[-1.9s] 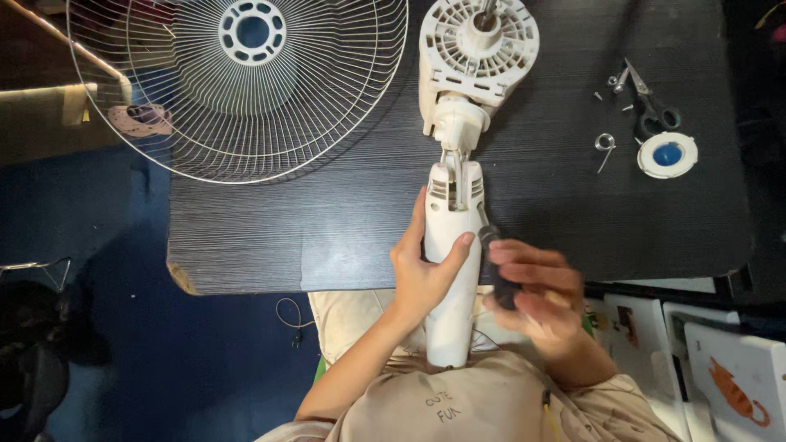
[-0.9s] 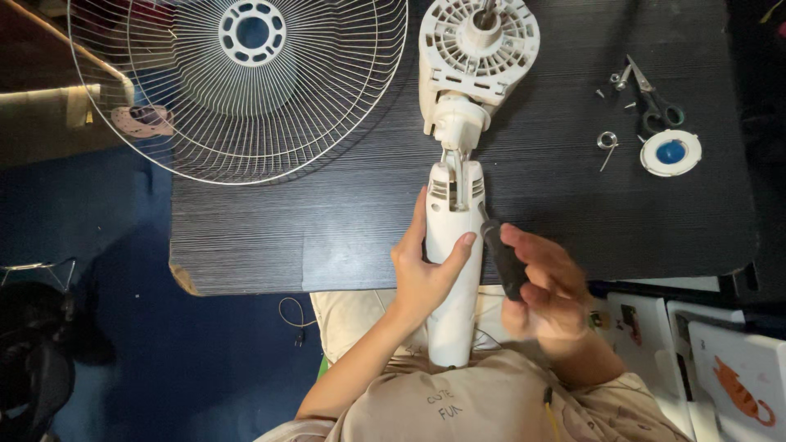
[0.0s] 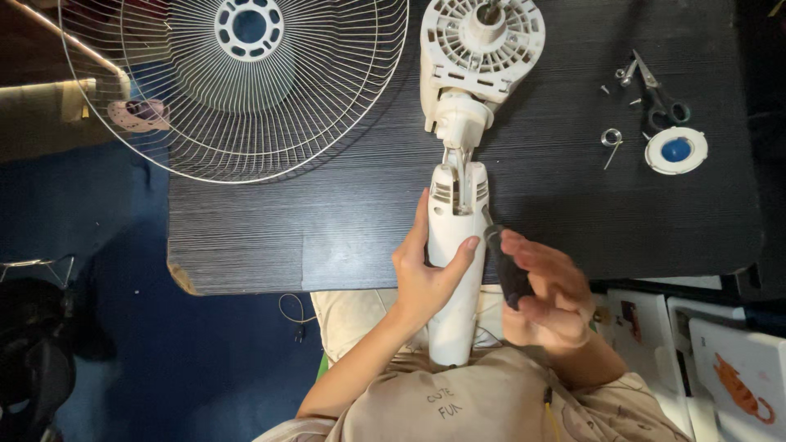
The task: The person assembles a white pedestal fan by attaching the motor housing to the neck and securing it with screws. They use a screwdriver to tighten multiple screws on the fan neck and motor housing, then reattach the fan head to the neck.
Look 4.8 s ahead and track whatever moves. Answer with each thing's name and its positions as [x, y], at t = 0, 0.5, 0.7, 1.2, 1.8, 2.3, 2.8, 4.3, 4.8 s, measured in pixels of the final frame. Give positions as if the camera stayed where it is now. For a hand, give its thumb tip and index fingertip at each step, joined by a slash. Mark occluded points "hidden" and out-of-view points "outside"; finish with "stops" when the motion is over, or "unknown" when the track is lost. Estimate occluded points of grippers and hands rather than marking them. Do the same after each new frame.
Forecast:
black-handled screwdriver: [504, 255] [505, 253] [506, 252] [509, 252] [512, 251] [509, 252] [519, 249] [484, 242] [494, 238]
small silver screw: [604, 90] [604, 90] [604, 90] [604, 90] [604, 90] [604, 90] [604, 90] [438, 200] [441, 203]
right hand: [498, 289]/[521, 263] [496, 285]/[512, 284] [487, 284]/[520, 279] [490, 275]/[544, 277] [490, 275]/[526, 263] [505, 275]/[513, 259] [503, 259]/[533, 245] [455, 231]/[434, 202] [460, 227]/[472, 204]

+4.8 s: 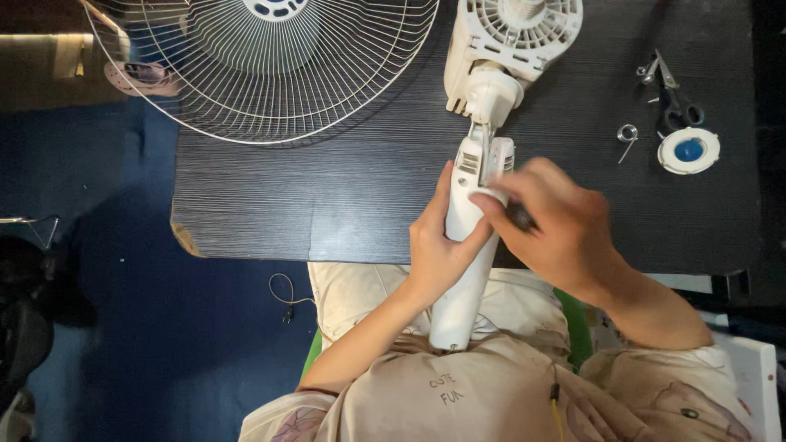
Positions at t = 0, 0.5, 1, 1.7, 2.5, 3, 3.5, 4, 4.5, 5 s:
white fan neck with motor housing: [467, 200] [479, 199] [477, 192] [482, 194] [479, 197] stops
black-handled screwdriver: [521, 217] [543, 234] [509, 242] [478, 224] [484, 240] [496, 244] [496, 235] [484, 241] [492, 244] [502, 234]
right hand: [486, 205]/[503, 182] [535, 243]/[578, 235] [470, 238]/[505, 239] [461, 285]/[471, 275] [472, 298]/[491, 299] [466, 275]/[535, 275] [475, 264]/[512, 276] [464, 285]/[478, 293] [461, 263]/[503, 269] [471, 258]/[521, 242]

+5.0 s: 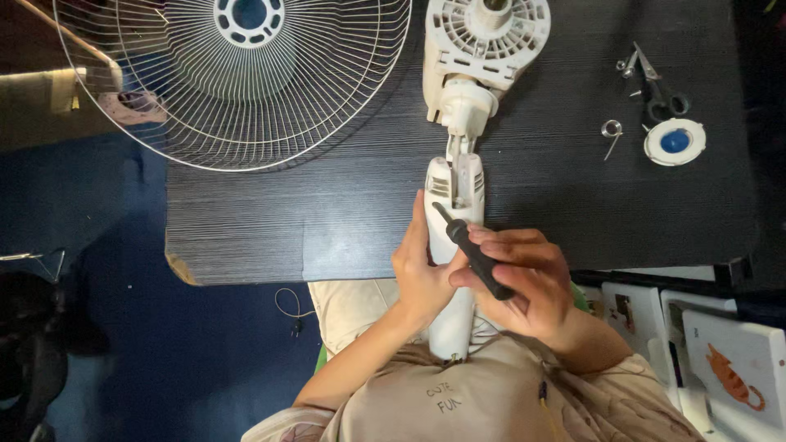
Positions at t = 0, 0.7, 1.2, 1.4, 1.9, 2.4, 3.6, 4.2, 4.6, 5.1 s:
white fan neck with motor housing: [457, 212] [455, 212] [459, 206] [458, 197] [458, 162] [467, 180] [459, 170] [453, 172] [454, 182] [455, 184]
black-handled screwdriver: [474, 253] [468, 256] [473, 245] [456, 244] [480, 206] hidden [664, 90] [554, 242] [516, 285] [574, 278]
small silver screw: [635, 93] [635, 93] [635, 93] [635, 93] [635, 93] [635, 93] [639, 100] [513, 240] [481, 286] [480, 289]
left hand: [473, 239]/[419, 191] [473, 241]/[417, 189] [470, 239]/[426, 183] [473, 246]/[443, 200] [483, 225]/[455, 181] [492, 225]/[461, 189] [474, 220]/[450, 189] [469, 214]/[450, 194] [471, 219]/[452, 199] [472, 222]/[449, 199]
right hand: [448, 278]/[489, 262] [450, 286]/[458, 282] [445, 268]/[495, 250] [471, 263]/[448, 265] [462, 208]/[501, 196] [640, 212]/[692, 180] [647, 101]/[652, 92] [520, 250]/[525, 243] [485, 293]/[491, 285] [565, 278]/[561, 271]

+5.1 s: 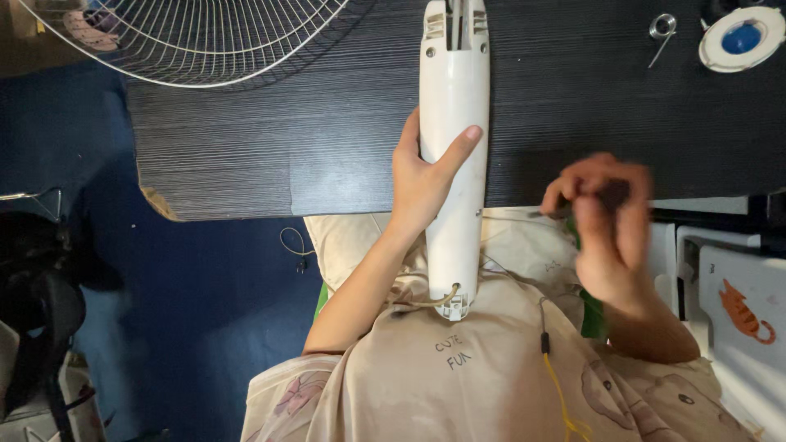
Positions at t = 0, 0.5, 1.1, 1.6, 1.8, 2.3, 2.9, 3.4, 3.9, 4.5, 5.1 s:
white fan neck with motor housing: [454, 83] [456, 87] [457, 92] [456, 92] [455, 93] [455, 92] [453, 97] [452, 100] [454, 101] [451, 97] [452, 93]
black-handled screwdriver: [596, 200] [572, 231] [566, 266] [568, 265] [563, 274] [513, 277] [493, 291] [476, 297] [481, 298] [495, 269] [511, 245]
left hand: [473, 132]/[446, 104] [475, 136]/[451, 106] [477, 141]/[452, 113] [477, 142]/[451, 112] [477, 142]/[449, 112] [476, 139]/[447, 112] [451, 167]/[444, 126] [450, 171]/[444, 132] [452, 170]/[446, 133] [451, 165]/[443, 128] [456, 159]/[447, 125]
right hand: [585, 201]/[580, 192] [573, 240]/[583, 226] [573, 292]/[594, 269] [573, 294]/[590, 268] [565, 302]/[581, 280] [465, 278]/[502, 265] [463, 329]/[482, 330] [449, 330]/[460, 345] [445, 333]/[457, 342] [458, 293]/[479, 279] [501, 274]/[526, 263]

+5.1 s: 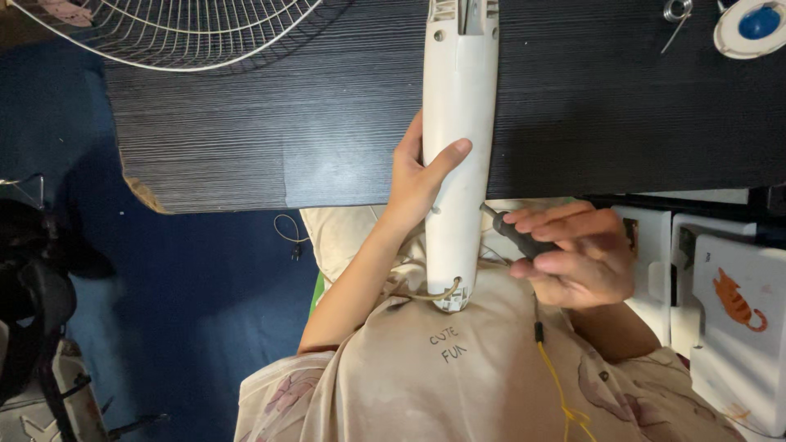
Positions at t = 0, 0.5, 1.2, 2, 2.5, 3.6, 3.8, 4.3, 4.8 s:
black-handled screwdriver: [523, 238] [532, 246] [539, 246] [523, 251] [524, 253] [533, 247] [530, 245] [540, 243] [755, 4]
right hand: [511, 268]/[539, 257] [549, 293]/[554, 274] [514, 280]/[557, 282] [522, 289]/[537, 284] [533, 276]/[530, 275] [526, 278]/[528, 263] [514, 269]/[538, 253] [518, 269]/[555, 240] [752, 12]/[769, 0]

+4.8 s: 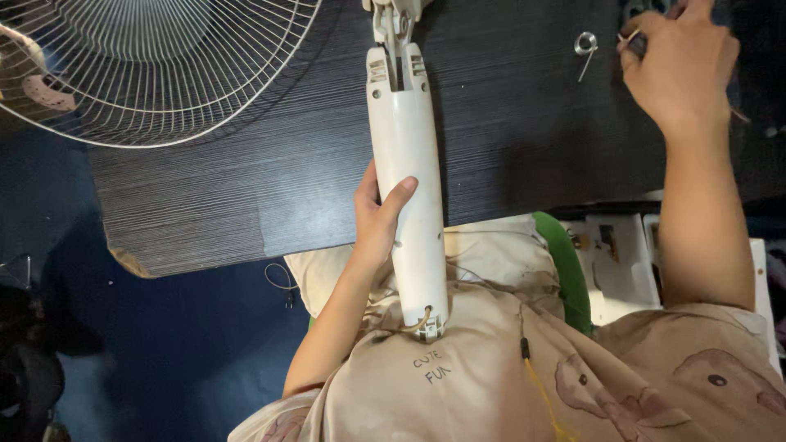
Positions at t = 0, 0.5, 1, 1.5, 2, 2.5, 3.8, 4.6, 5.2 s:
black-handled screwdriver: [636, 45] [628, 42] [432, 258] [422, 247] [415, 271] [420, 267] [442, 283] [438, 298] [450, 286]
small silver screw: [623, 39] [613, 36] [392, 248] [391, 248] [388, 252] [389, 249] [374, 257] stops
left hand: [412, 180]/[403, 149] [409, 181]/[401, 150] [397, 177]/[392, 142] [394, 178]/[391, 143] [395, 178]/[387, 142] [393, 179]/[387, 144] [396, 181]/[392, 147] stops
right hand: [636, 52]/[647, 41] [627, 60]/[636, 49] [408, 263]/[407, 252] [407, 258]/[412, 250] [393, 275]/[400, 253] [402, 265]/[399, 249] [448, 309]/[456, 279] [439, 327]/[456, 294] [451, 302]/[463, 277]

